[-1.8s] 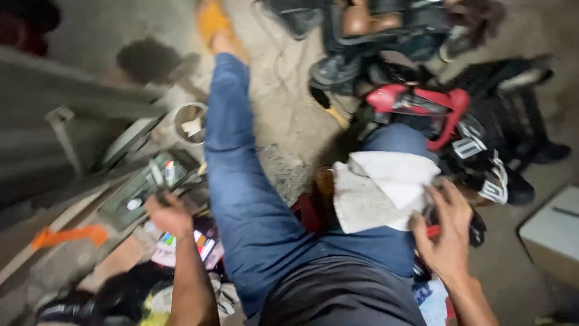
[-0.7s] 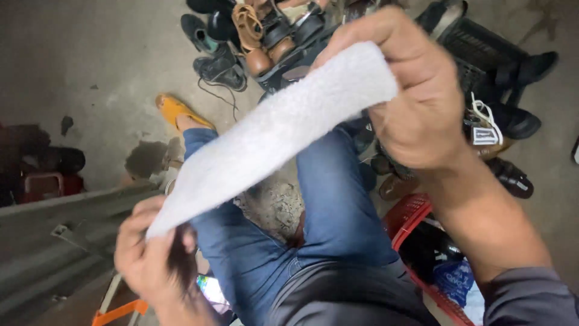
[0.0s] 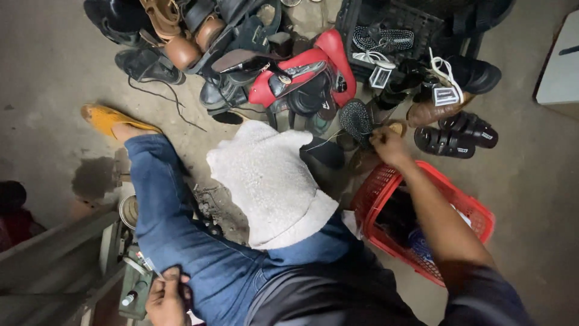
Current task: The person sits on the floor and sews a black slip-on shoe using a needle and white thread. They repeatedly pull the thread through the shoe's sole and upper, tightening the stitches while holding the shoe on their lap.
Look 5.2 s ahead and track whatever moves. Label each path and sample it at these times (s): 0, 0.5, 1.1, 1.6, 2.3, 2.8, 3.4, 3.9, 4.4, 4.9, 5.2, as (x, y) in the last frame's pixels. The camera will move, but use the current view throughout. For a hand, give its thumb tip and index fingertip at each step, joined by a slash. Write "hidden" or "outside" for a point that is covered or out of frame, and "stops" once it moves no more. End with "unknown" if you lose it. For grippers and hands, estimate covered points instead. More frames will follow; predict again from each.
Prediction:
black slip-on shoe with white stitching: (357, 122) (358, 136) (237, 178) (191, 203) (159, 211) (174, 212) (217, 250) (172, 263) (264, 183) (286, 203) (278, 211)
sewing awl needle: (156, 273) (153, 272) hidden hidden hidden hidden hidden hidden (244, 261) (254, 252) (260, 246)
white thread: (324, 142) (328, 157) (339, 194) (226, 208) (222, 207) hidden hidden (254, 249) (249, 219) (225, 239) (209, 248)
left hand: (171, 274)/(175, 276) (170, 269)/(174, 269) (231, 254)/(224, 232) (178, 270)/(173, 251) (143, 276)/(142, 263) (189, 276)/(159, 270) (185, 284)/(191, 280) (128, 322)/(130, 304) (243, 284)/(247, 276) (210, 295)/(201, 275) (267, 257)/(262, 243)
right hand: (373, 140)/(376, 134) (361, 145)/(370, 147) (243, 207)/(230, 189) (269, 218)/(259, 208) (284, 216)/(274, 196) (189, 270)/(177, 199) (251, 273)/(239, 277) (323, 233)/(329, 255) (302, 195)/(295, 197) (318, 204)/(320, 213) (306, 213)/(310, 218)

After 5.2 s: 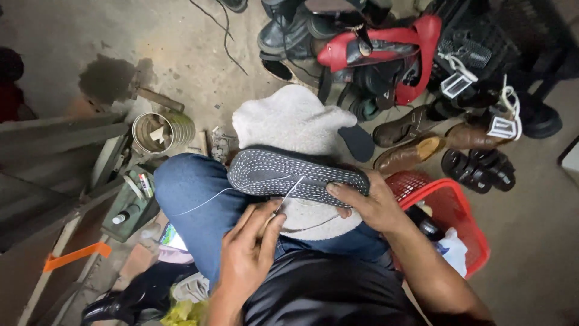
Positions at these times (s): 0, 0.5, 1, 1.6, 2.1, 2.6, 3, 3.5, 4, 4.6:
black slip-on shoe with white stitching: (297, 177) (295, 177) (297, 175) (300, 174) (299, 174) (269, 188) (257, 201) (257, 201) (258, 199) (265, 194)
sewing awl needle: (277, 208) (276, 202) (276, 200) (277, 198) (273, 196) (253, 189) (239, 198) (240, 199) (241, 200) (220, 219)
white thread: (217, 195) (217, 195) (217, 195) (217, 195) (217, 195) (282, 168) (335, 146) (336, 154) (269, 190) (229, 205)
left hand: (281, 221)/(279, 206) (282, 219)/(279, 198) (273, 216)/(275, 200) (274, 214)/(274, 198) (268, 217)/(271, 198) (242, 214)/(252, 190) (234, 211)/(239, 194) (243, 205)/(242, 195) (252, 206)/(242, 208) (233, 218)/(234, 230)
right hand: (331, 191)/(333, 196) (332, 189)/(334, 192) (333, 188)/(333, 191) (333, 190)/(335, 192) (329, 194)/(330, 194) (277, 215)/(276, 180) (346, 138)/(356, 128) (286, 221)/(286, 222) (284, 194)/(263, 168) (323, 224)/(330, 243)

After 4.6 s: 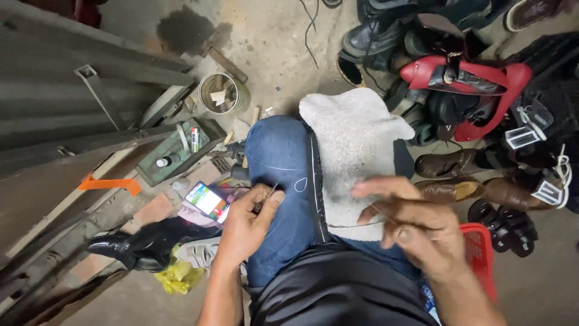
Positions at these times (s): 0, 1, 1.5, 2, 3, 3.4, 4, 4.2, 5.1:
black slip-on shoe with white stitching: (318, 186) (353, 167) (355, 165) (355, 165) (318, 184) (325, 181) (346, 173) (347, 173) (360, 168)
sewing awl needle: (268, 195) (307, 177) (324, 176) (337, 177) (290, 190) (297, 202) hidden hidden (336, 182)
white thread: (300, 184) (269, 166) (269, 169) (265, 169) (345, 178) (261, 189) (261, 191) (267, 192) (274, 189)
left hand: (281, 198)/(277, 209) (319, 172)/(322, 166) (327, 170)/(336, 163) (329, 163)/(332, 163) (303, 192)/(297, 180) (312, 196)/(317, 184) (328, 197)/(334, 184) (332, 198)/(341, 182) (333, 200)/(353, 184)
right hand: (396, 231)/(393, 251) (377, 190)/(390, 218) (387, 185)/(397, 217) (387, 186)/(393, 216) (377, 182)/(387, 160) (404, 198)/(383, 194) (382, 218)/(388, 224) (361, 204)/(371, 203) (391, 191)/(397, 211)

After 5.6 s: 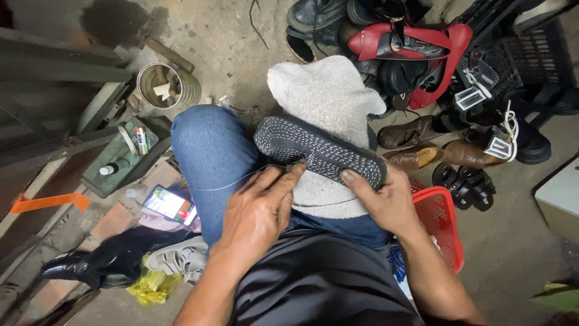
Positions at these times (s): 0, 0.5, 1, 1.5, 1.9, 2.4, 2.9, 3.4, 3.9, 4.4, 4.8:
black slip-on shoe with white stitching: (319, 152) (307, 165) (281, 179) (281, 179) (281, 179) (282, 176) (277, 174) (297, 161) (308, 155) stops
sewing awl needle: (294, 167) (287, 168) (264, 177) (264, 177) (263, 176) (263, 176) (242, 186) (241, 194) (272, 186) (277, 182) (283, 178)
white thread: (231, 185) (231, 185) (372, 160) (339, 167) (316, 171) (291, 176) (260, 175) (268, 170) (225, 184) (227, 183) (219, 182)
left hand: (286, 186)/(306, 169) (273, 183)/(297, 177) (260, 179)/(270, 178) (267, 177)/(267, 183) (267, 174)/(267, 179) (275, 181)/(260, 184) (258, 193)/(239, 204) (255, 194)/(252, 199) (288, 187)/(291, 179) (281, 182)/(278, 206) (282, 169)/(273, 178)
right hand: (345, 177)/(352, 184) (317, 191)/(323, 175) (370, 134)/(383, 127) (302, 178)/(298, 167) (324, 204)/(316, 209) (304, 183)/(286, 160) (320, 206)/(326, 216) (309, 189)/(305, 152) (319, 177)/(320, 156) (322, 172)/(320, 165) (324, 170)/(335, 170)

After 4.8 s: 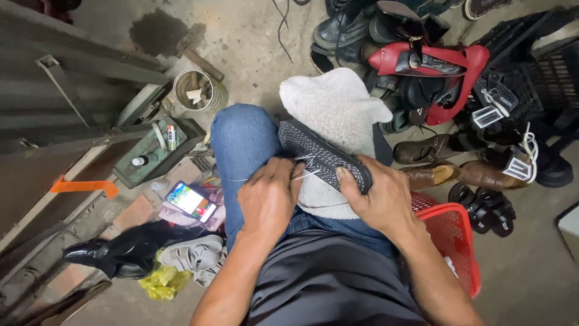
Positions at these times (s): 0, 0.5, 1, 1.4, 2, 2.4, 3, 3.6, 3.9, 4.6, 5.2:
black slip-on shoe with white stitching: (324, 157) (324, 165) (315, 170) (315, 169) (313, 168) (319, 169) (329, 157) (337, 156) (337, 156) (338, 156) (321, 166)
sewing awl needle: (300, 177) (192, 226) (253, 202) (301, 212) (301, 214) (310, 216) (313, 197) (317, 164) (319, 169) (320, 170) (303, 167)
white thread: (240, 180) (260, 188) (282, 175) (260, 186) (269, 185) (269, 185) (269, 185) (269, 185) (269, 185) (269, 185) hidden
left hand: (300, 169)/(292, 177) (188, 222)/(188, 214) (274, 190)/(259, 165) (304, 189)/(306, 182) (299, 191)/(305, 179) (304, 193)/(310, 179) (317, 185)/(322, 168) (306, 192)/(311, 164) (307, 199)/(316, 171) (308, 199)/(318, 171) (291, 183)/(310, 165)
right hand: (340, 171)/(351, 174) (331, 194)/(344, 186) (322, 223)/(348, 202) (388, 151)/(395, 167) (338, 175)/(340, 181) (340, 224)/(336, 168) (345, 183)/(352, 181) (366, 175)/(366, 178) (367, 175)/(368, 180) (368, 177)/(369, 180) (326, 190)/(335, 169)

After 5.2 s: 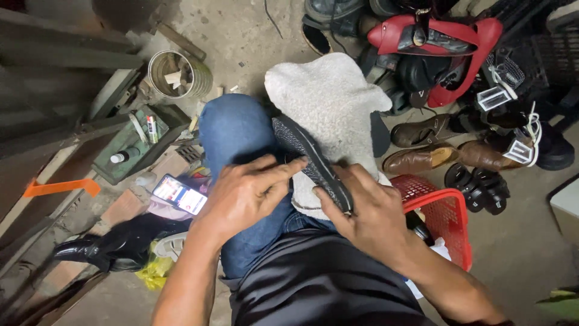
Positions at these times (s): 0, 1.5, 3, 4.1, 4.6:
black slip-on shoe with white stitching: (314, 164) (288, 179) (315, 162) (313, 162) (309, 167)
sewing awl needle: (294, 166) (233, 187) (287, 178) (267, 196) (300, 210)
white thread: hidden (263, 166) (250, 157) (278, 164) (251, 180)
left hand: (282, 184)/(302, 163) (253, 200)/(223, 196) (288, 170)/(283, 179) (282, 189)/(270, 162) (295, 188)/(301, 174)
right hand: (320, 192)/(330, 169) (315, 191)/(306, 188) (328, 181)/(330, 175) (323, 186)/(332, 181) (374, 150)/(380, 154)

